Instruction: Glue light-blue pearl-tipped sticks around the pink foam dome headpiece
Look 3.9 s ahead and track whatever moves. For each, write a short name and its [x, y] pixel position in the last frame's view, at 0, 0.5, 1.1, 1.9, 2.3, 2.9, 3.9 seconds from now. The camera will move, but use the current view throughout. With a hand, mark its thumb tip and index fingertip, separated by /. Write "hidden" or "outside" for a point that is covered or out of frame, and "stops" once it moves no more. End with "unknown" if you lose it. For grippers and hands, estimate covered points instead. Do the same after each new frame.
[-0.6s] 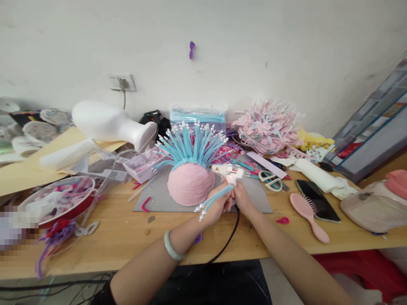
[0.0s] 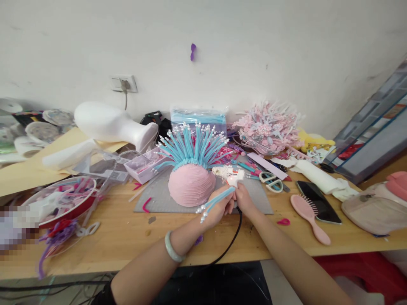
white hot glue gun: [231, 174] [232, 175] [251, 169] [246, 178] [249, 179] [255, 182] [255, 182]
bunch of light-blue pearl-tipped sticks: [217, 200] [219, 203] [222, 199] [251, 192] [237, 172] [225, 154] [220, 155]
left hand: [234, 190]/[234, 200] [235, 190]/[235, 202] [234, 188]/[233, 199] [227, 184]/[228, 194] [219, 177]/[223, 186] [207, 168]/[207, 177] [214, 173]/[213, 186]
right hand: [230, 186]/[231, 193] [231, 187]/[232, 193] [244, 178]/[241, 185] [243, 180]/[245, 189] [229, 177]/[225, 173] [215, 157]/[215, 156] [217, 159]/[212, 154]

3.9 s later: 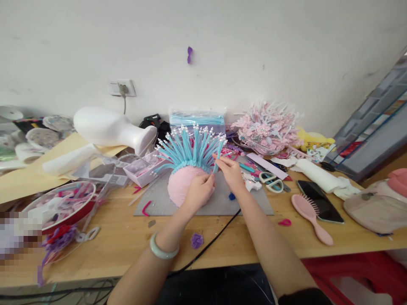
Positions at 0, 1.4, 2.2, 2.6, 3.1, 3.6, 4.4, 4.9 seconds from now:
bunch of light-blue pearl-tipped sticks: [218, 156] [219, 163] [222, 161] [227, 155] [243, 152] [228, 156] [219, 156] [219, 156]
left hand: [213, 174]/[212, 187] [219, 174]/[217, 182] [216, 173]/[217, 185] [222, 185]/[218, 193] [242, 221]/[230, 224] [216, 180]/[216, 181] [196, 174]/[204, 172] [201, 174]/[207, 176]
right hand: [216, 160]/[211, 156] [221, 156]/[223, 160] [215, 167]/[218, 170] [218, 159]/[222, 165] [235, 153]/[236, 158] [219, 159]/[220, 163] [212, 158]/[215, 165] [211, 158]/[216, 167]

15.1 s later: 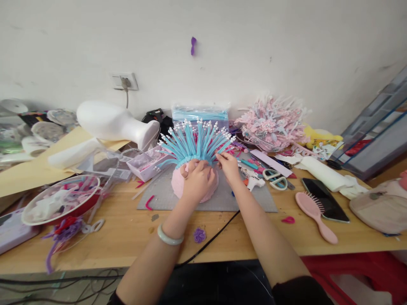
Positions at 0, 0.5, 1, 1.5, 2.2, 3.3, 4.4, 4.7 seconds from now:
right hand: [216, 154]/[217, 160] [216, 154]/[221, 153] [219, 153]/[219, 158] [214, 155]/[217, 156] [212, 157]/[214, 159] [226, 148]/[232, 147] [217, 156]/[216, 154] [216, 156]/[218, 154]

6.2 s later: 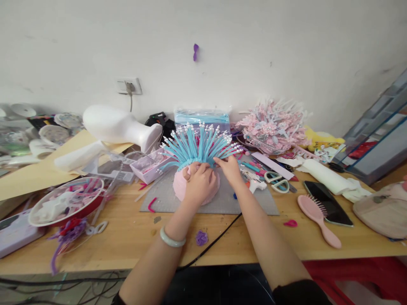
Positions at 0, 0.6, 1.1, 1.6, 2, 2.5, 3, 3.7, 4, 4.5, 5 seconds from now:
white hot glue gun: [256, 184] [256, 184] [256, 184] [256, 184] [256, 184] [256, 184] [251, 184] [267, 173] [258, 156] [239, 166] [235, 169]
left hand: [213, 173]/[215, 176] [214, 174]/[215, 175] [214, 174]/[215, 174] [217, 177]/[219, 176] [231, 194]/[230, 194] [216, 176]/[216, 176] [214, 175]/[215, 176] [214, 175]/[214, 177] [214, 179]/[217, 179] [226, 192]/[227, 194] [225, 190]/[227, 192]
right hand: [214, 158]/[217, 157] [212, 161]/[212, 160] [217, 157]/[219, 157] [236, 147]/[233, 156] [225, 150]/[226, 155] [222, 154]/[223, 160] [242, 169]/[245, 182] [258, 181]/[260, 186] [246, 167]/[249, 165] [235, 174]/[234, 180] [231, 176]/[233, 185]

